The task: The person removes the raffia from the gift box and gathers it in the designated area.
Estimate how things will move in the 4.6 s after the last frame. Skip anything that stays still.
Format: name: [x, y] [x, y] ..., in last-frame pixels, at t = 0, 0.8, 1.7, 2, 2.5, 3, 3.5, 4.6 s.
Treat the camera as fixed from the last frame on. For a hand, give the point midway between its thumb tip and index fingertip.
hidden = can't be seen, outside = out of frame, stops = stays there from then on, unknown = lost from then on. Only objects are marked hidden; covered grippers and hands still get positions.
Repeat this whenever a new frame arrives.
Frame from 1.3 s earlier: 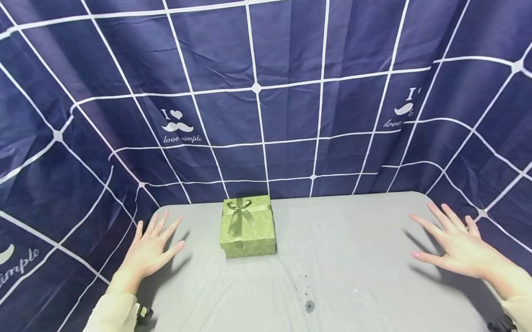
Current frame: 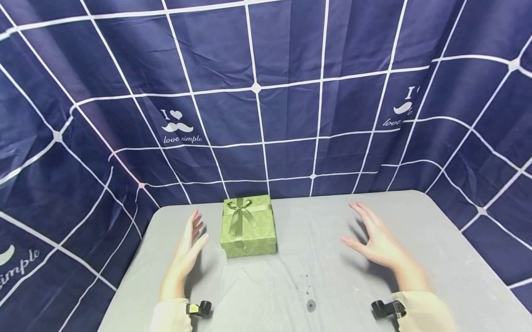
left hand: [209, 223] [233, 235] [236, 236] stops
right hand: [355, 222] [293, 212] [270, 216] [264, 216] [260, 219] stops

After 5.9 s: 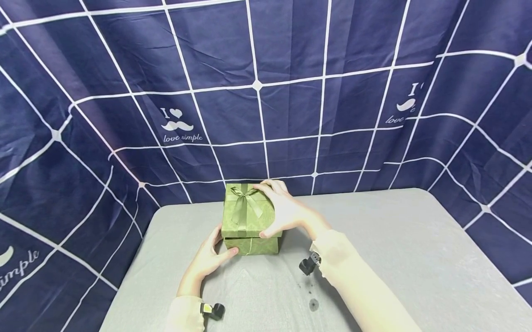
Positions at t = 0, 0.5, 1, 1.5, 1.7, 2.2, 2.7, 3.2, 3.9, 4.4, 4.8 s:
green gift box lid with bow: [252, 207] [268, 195] [293, 198] [317, 194] [324, 197] [331, 208] [332, 213] stops
right hand: [265, 211] [284, 199] [309, 203] [331, 199] [338, 201] [344, 211] [344, 216] [345, 216] [346, 217] [338, 209] [327, 193]

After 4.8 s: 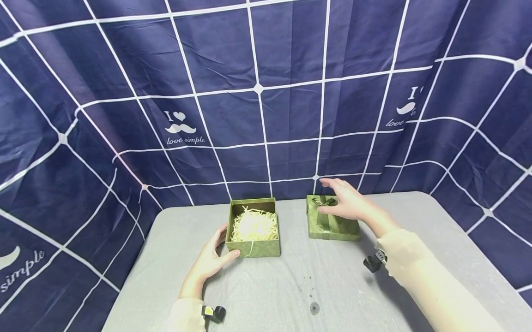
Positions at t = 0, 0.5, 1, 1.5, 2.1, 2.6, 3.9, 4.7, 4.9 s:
right hand: [328, 195] [297, 193] [269, 199] [253, 210] [246, 222] [250, 226] [247, 238] [248, 230] [247, 227]

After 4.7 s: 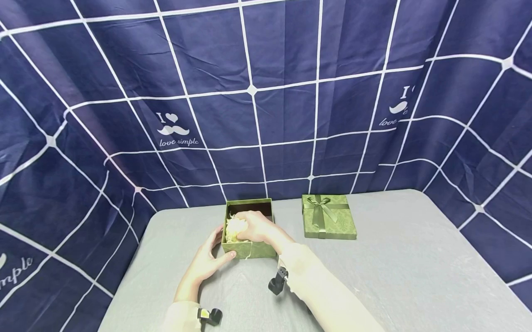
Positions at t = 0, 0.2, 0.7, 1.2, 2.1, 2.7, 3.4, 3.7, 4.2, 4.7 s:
bunch of pale yellow raffia: [242, 229] [242, 227] [244, 219] [248, 205] [280, 191] [306, 203] [316, 242] [318, 252] [320, 266] [321, 266]
right hand: [243, 231] [242, 228] [246, 214] [254, 197] [291, 181] [317, 195] [326, 236] [326, 247] [325, 265] [323, 262]

